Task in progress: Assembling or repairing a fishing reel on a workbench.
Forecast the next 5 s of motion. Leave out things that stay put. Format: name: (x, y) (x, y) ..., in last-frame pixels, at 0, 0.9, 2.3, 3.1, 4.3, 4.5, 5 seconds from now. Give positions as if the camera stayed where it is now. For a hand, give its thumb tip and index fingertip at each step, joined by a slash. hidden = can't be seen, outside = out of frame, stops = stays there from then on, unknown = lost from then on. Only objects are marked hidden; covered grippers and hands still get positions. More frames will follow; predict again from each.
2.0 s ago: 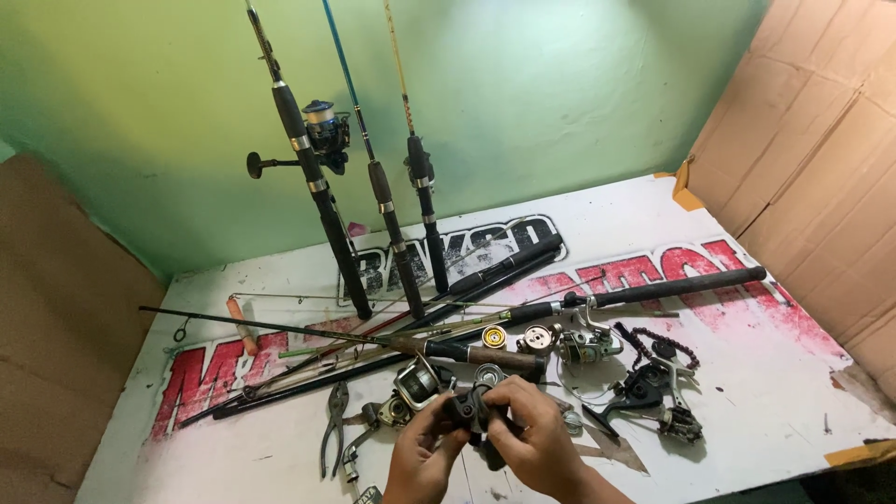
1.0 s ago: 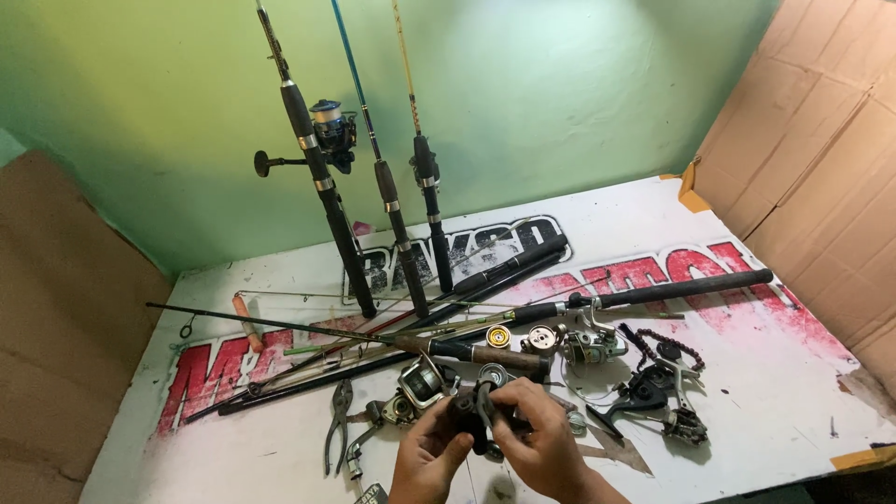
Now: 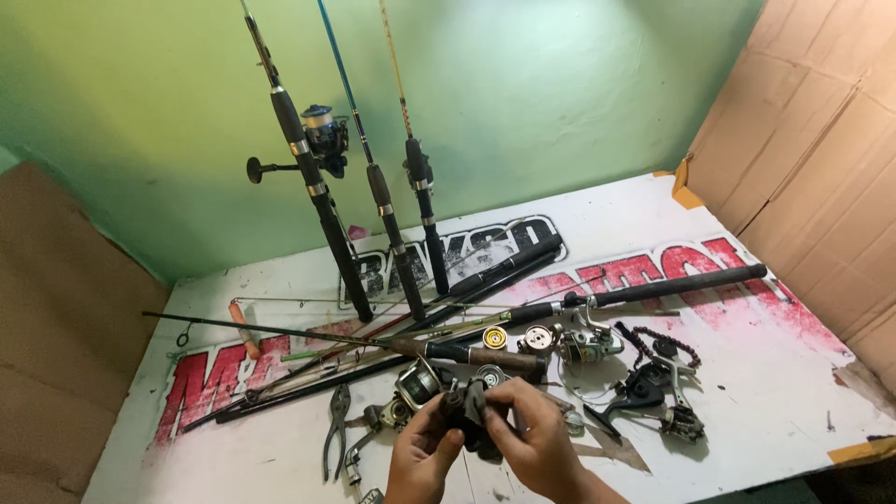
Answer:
right hand: (487, 416)/(483, 405) (487, 417)/(480, 409) (487, 430)/(484, 416) (488, 428)/(484, 412) (477, 432)/(474, 418) stops

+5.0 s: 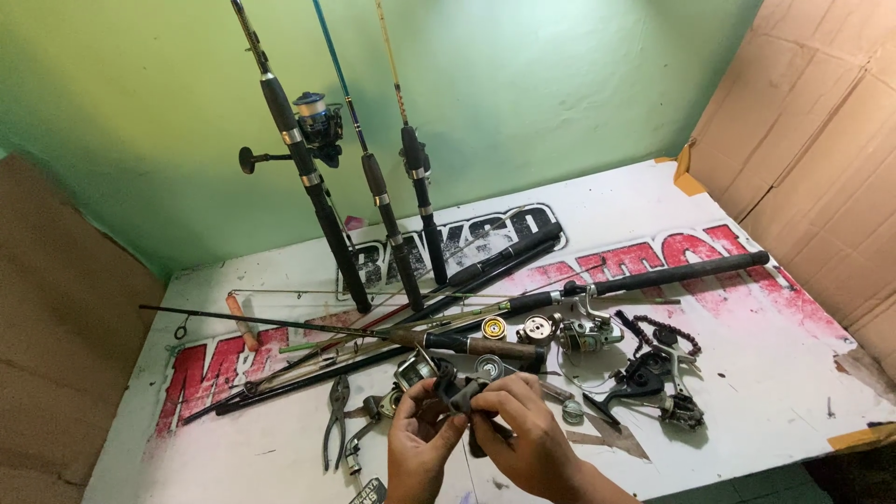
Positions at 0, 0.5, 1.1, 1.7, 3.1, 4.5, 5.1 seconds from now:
black fishing reel part: (449, 388) (451, 389) (449, 390) (449, 393) (459, 398) stops
left hand: (463, 419)/(440, 385) (464, 420)/(443, 387) (464, 421)/(442, 389) (461, 422)/(441, 391) (476, 431)/(452, 389) (479, 432)/(456, 388) (480, 436)/(459, 393)

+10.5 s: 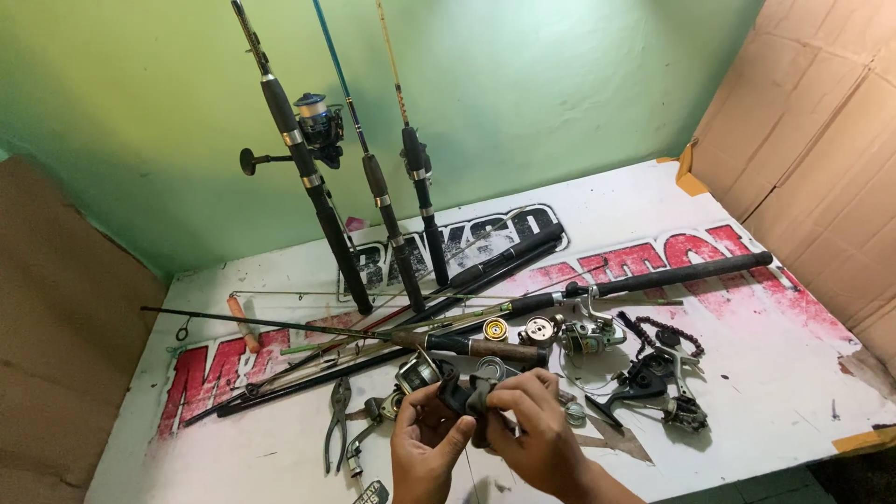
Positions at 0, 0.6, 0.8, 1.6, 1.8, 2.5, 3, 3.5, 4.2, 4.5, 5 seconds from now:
left hand: (467, 423)/(446, 390) (476, 431)/(450, 390) (479, 433)/(455, 390) (480, 435)/(457, 393) (480, 436)/(457, 391) (479, 433)/(457, 390) (477, 431)/(455, 388) (477, 424)/(455, 384) stops

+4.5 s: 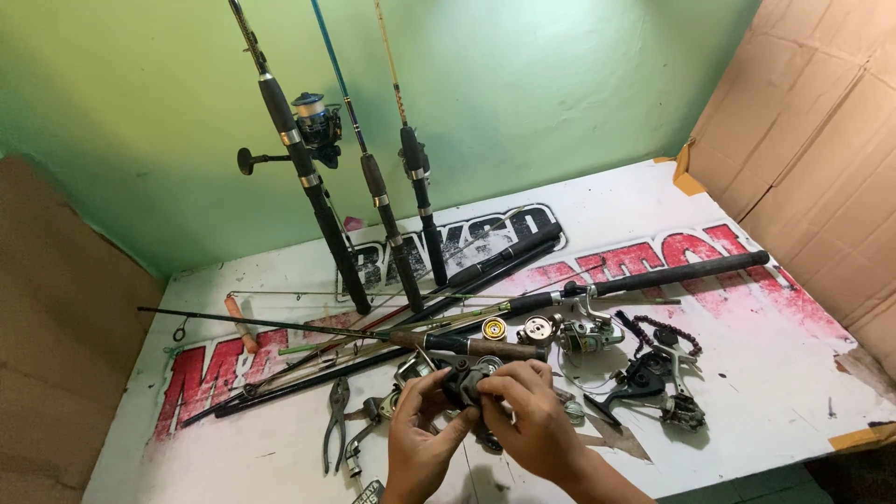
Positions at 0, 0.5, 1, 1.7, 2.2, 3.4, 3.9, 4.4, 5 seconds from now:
left hand: (475, 413)/(453, 374) (474, 416)/(451, 376) (475, 415)/(452, 376) (469, 419)/(452, 377) (443, 404)/(456, 374) (455, 410)/(452, 375) stops
right hand: (484, 404)/(480, 394) (484, 404)/(480, 393) (486, 404)/(482, 393) (494, 397)/(489, 389) (490, 405)/(483, 391) (488, 414)/(482, 403) (487, 416)/(481, 405) (487, 419)/(484, 407) (490, 421)/(487, 411)

